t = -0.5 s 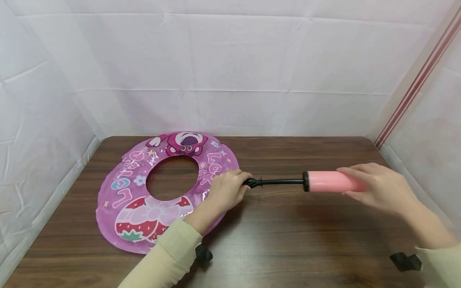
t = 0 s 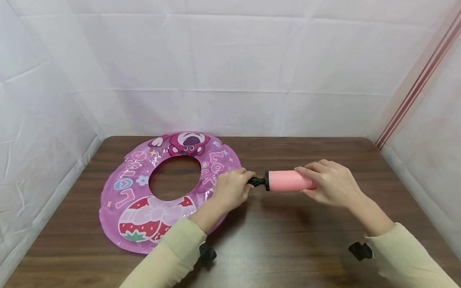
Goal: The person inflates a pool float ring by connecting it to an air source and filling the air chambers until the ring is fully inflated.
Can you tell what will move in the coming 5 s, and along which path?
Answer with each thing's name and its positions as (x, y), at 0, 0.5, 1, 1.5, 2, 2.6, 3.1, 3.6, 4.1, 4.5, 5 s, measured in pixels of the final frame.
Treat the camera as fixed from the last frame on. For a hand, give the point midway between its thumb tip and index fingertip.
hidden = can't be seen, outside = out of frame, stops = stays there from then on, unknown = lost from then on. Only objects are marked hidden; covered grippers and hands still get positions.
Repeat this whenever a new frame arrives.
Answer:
pink hand air pump: (282, 181) (305, 182) (298, 182) (281, 182) (323, 180) (284, 180) (294, 179) (313, 179) (280, 181) (296, 179) (308, 178)
right hand: (294, 178) (319, 181) (308, 180) (291, 181) (332, 179) (295, 178) (302, 178) (321, 177) (290, 179) (307, 177) (318, 176)

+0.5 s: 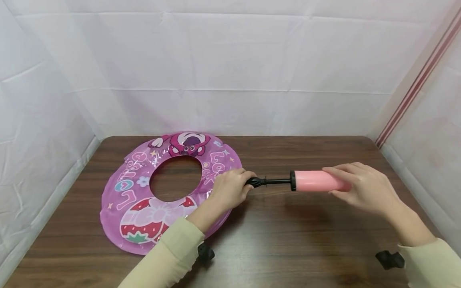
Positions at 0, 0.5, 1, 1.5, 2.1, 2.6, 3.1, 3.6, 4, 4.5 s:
pink hand air pump: (307, 181) (300, 181) (282, 182) (324, 179) (285, 180) (295, 179) (314, 178) (282, 180) (297, 178) (309, 177)
right hand: (320, 180) (310, 180) (292, 180) (333, 178) (296, 178) (303, 177) (322, 177) (292, 178) (308, 176) (319, 175)

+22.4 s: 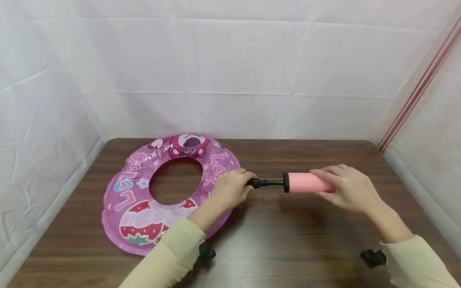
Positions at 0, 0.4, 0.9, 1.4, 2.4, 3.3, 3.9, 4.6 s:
pink hand air pump: (300, 182) (326, 183) (284, 182) (302, 183) (282, 182) (318, 184) (283, 183) (330, 183)
right hand: (307, 182) (327, 183) (291, 179) (309, 183) (289, 179) (324, 182) (289, 181) (332, 183)

